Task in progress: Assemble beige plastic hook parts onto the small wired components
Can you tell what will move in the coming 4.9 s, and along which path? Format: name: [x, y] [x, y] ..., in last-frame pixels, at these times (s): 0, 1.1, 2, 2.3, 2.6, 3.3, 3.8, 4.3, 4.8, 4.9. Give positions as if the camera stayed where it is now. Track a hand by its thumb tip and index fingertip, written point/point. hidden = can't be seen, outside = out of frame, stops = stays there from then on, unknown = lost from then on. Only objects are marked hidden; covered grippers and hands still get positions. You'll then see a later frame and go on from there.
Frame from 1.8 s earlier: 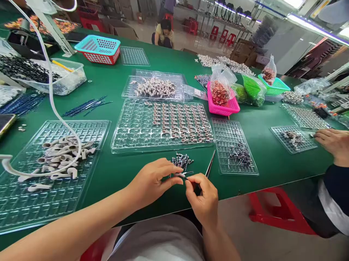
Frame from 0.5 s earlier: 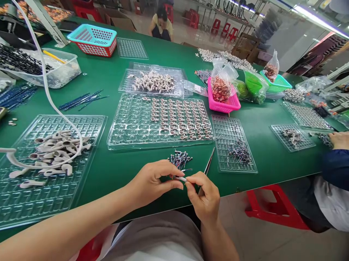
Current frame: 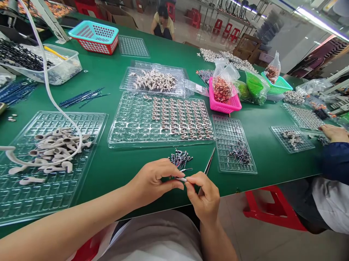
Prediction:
beige plastic hook shell: [182, 179] [182, 183] [181, 185] [182, 184] [183, 184] [183, 184] [183, 186] [183, 183] [183, 180] [184, 177]
left hand: [184, 185]/[186, 179] [185, 185]/[186, 182] [184, 185]/[187, 184] [183, 185]/[187, 183] [184, 188]/[188, 183] [184, 190]/[188, 185] [187, 190]/[188, 185] [186, 188]/[187, 184] [188, 190]/[185, 181] [189, 189]/[185, 179]

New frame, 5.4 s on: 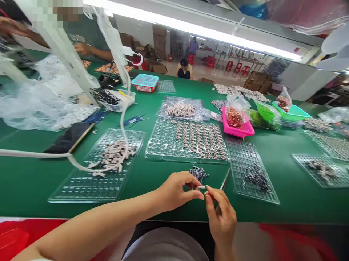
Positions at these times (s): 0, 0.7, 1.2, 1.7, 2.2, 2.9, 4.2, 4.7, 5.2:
beige plastic hook shell: hidden hidden hidden [194, 167] [191, 179] hidden hidden hidden hidden
left hand: [206, 197]/[202, 190] [150, 148]/[148, 141] [181, 137]/[178, 135] [195, 164]/[191, 166] [192, 179]/[196, 179] [199, 179]/[196, 184] [200, 187]/[195, 194] [201, 185]/[193, 191] [202, 186]/[193, 190]
right hand: [210, 198]/[208, 190] [207, 199]/[205, 193] [207, 199]/[205, 194] [217, 186]/[214, 180] [213, 183]/[211, 186] [217, 191]/[213, 191] [204, 195]/[202, 193] [203, 196]/[202, 194] [206, 195]/[205, 194]

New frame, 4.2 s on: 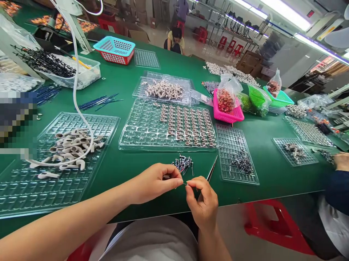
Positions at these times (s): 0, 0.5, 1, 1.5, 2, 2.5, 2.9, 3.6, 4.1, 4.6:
beige plastic hook shell: hidden hidden hidden hidden [169, 170] [179, 175] [179, 175] [181, 176] [182, 180] [184, 182]
left hand: [185, 181]/[180, 187] [187, 180]/[177, 185] [187, 182]/[177, 185] [188, 186]/[180, 188] [170, 179]/[182, 169] [187, 179]/[182, 177] [187, 180]/[181, 180] [186, 181]/[182, 180] [186, 183]/[184, 182] [185, 184]/[186, 184]

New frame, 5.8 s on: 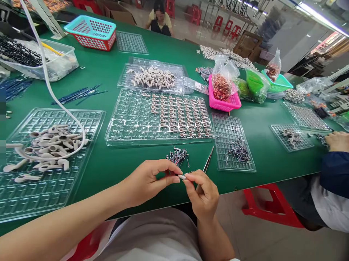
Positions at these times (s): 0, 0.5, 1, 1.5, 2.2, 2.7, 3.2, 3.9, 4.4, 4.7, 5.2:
beige plastic hook shell: hidden hidden hidden hidden hidden hidden [158, 138] [166, 169] hidden hidden hidden
small wired component: hidden hidden hidden hidden hidden hidden [188, 177] [183, 173] [181, 174] [179, 176] [178, 179]
left hand: [178, 177]/[182, 177] [177, 178]/[182, 178] [178, 178]/[182, 178] [177, 175]/[178, 173] [102, 139]/[105, 130] [165, 125]/[161, 127] [169, 140]/[164, 143] [167, 170]/[171, 169] [176, 172]/[177, 180] [178, 175]/[174, 183] [178, 179]/[172, 184]
right hand: [187, 182]/[185, 178] [186, 182]/[185, 179] [185, 181]/[184, 179] [184, 180]/[188, 168] [186, 181]/[184, 176] [188, 181]/[185, 177] [198, 177]/[193, 176] [187, 175]/[183, 177] [186, 175]/[184, 173] [185, 178]/[182, 178] [185, 183]/[181, 179]

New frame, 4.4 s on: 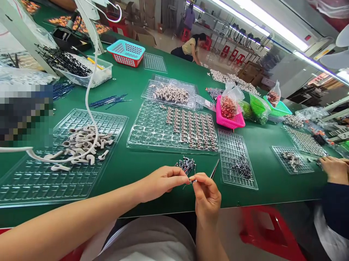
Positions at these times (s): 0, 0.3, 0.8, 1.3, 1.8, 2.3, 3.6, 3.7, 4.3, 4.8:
left hand: [190, 178]/[187, 186] [192, 180]/[186, 188] [191, 185]/[183, 189] [189, 184]/[180, 187] [189, 183]/[182, 185] [191, 188]/[183, 189] [189, 184]/[186, 183] [188, 184]/[186, 183] [186, 172]/[190, 173] [189, 181]/[191, 176]
right hand: [196, 183]/[195, 180] [195, 186]/[195, 184] [194, 190]/[193, 186] [191, 189]/[189, 188] [193, 189]/[192, 188] [194, 188]/[193, 189] [197, 186]/[195, 184] stops

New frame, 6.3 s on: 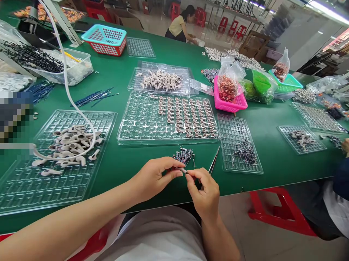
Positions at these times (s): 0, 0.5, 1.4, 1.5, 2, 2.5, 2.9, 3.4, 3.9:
beige plastic hook shell: [183, 170] [185, 173] [185, 175] [185, 176] [184, 175] [121, 149] hidden hidden hidden
left hand: [181, 171]/[185, 168] [183, 175]/[187, 173] [182, 178]/[187, 175] [182, 178]/[188, 175] [182, 177]/[187, 175] [119, 152]/[121, 150] [132, 138]/[134, 131] [178, 131]/[180, 130] [181, 133]/[181, 136]
right hand: [189, 177]/[187, 176] [190, 178]/[188, 174] [190, 180]/[188, 178] [190, 180]/[188, 178] [189, 179]/[187, 177] [189, 181]/[188, 174] [191, 180]/[188, 176] [193, 181]/[189, 178] [207, 179]/[205, 174]

